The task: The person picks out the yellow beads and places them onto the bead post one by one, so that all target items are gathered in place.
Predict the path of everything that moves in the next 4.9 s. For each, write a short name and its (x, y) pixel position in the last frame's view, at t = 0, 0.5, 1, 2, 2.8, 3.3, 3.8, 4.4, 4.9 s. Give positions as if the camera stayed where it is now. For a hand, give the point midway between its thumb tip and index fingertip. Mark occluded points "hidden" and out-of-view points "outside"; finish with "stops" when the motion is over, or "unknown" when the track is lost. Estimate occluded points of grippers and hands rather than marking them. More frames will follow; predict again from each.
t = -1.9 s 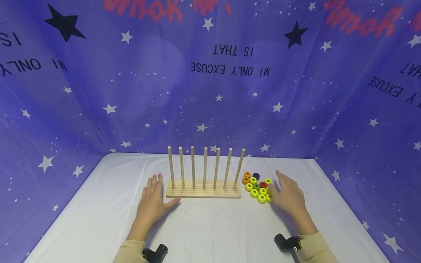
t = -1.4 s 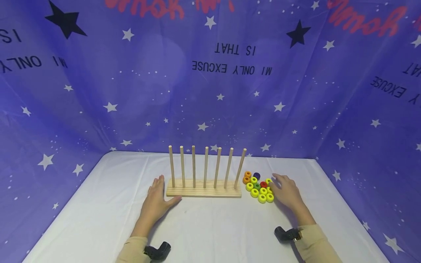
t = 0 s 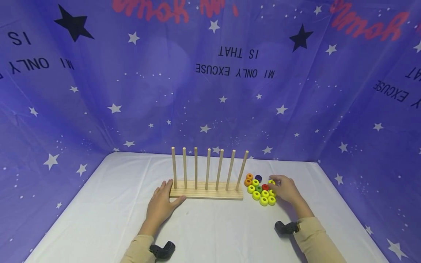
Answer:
yellow bead: (272, 183) (272, 174) (264, 147) (197, 136) (172, 144) (172, 148) stops
right hand: (269, 182) (268, 173) (261, 146) (192, 136) (166, 146) (167, 150) (167, 152) stops

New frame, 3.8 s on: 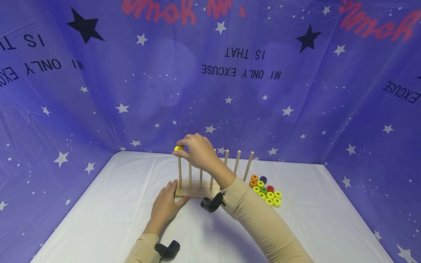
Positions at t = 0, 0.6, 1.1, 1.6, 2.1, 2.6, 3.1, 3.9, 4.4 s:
yellow bead: (178, 149) (179, 150) (179, 150) (181, 186) stops
right hand: (173, 151) (173, 152) (174, 153) (175, 151) (183, 144) (206, 138) (236, 134) (272, 150) (276, 166)

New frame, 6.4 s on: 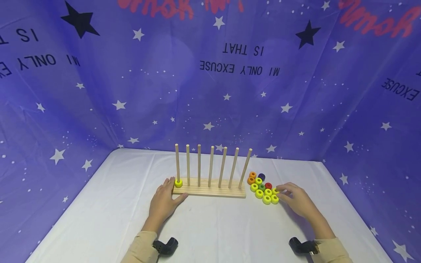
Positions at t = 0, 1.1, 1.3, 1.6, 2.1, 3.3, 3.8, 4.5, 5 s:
yellow bead: (276, 191) (275, 190) (275, 190) (275, 190) (278, 187) (261, 139) (242, 132) (213, 133) (193, 136)
right hand: (277, 193) (274, 191) (273, 191) (273, 191) (276, 187) (259, 141) (239, 133) (209, 134) (189, 138)

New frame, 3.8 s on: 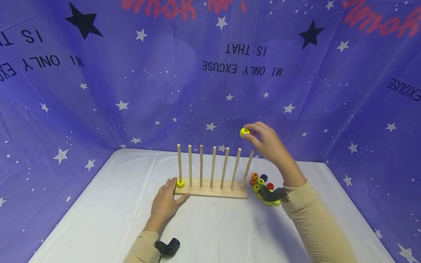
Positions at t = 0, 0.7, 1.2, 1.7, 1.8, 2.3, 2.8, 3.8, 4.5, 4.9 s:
yellow bead: (245, 132) (215, 133) (195, 136) (179, 141) (178, 142) (179, 145) (179, 146) (180, 180) stops
right hand: (242, 133) (211, 134) (191, 139) (175, 142) (175, 143) (174, 146) (175, 147) (186, 141) (215, 140) (243, 142)

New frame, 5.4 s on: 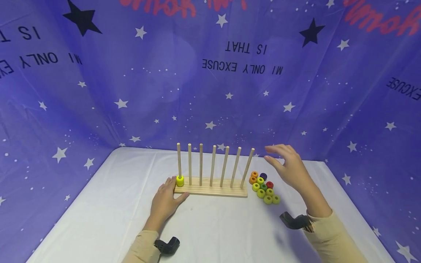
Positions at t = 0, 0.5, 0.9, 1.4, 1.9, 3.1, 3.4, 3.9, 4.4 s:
yellow bead: (276, 199) (276, 199) (276, 199) (276, 199) (277, 199) (279, 186) (278, 172) (268, 148) (250, 132)
right hand: (265, 154) (273, 174) (276, 187) (277, 196) (274, 200) (276, 187) (275, 173) (266, 150) (247, 135)

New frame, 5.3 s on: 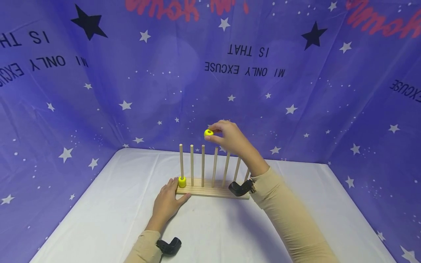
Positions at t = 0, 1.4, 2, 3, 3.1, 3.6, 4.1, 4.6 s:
yellow bead: (209, 134) (181, 146) (181, 147) (182, 176) stops
right hand: (204, 135) (176, 148) (177, 149) (178, 148) (179, 145) (192, 140) (223, 136) (257, 140)

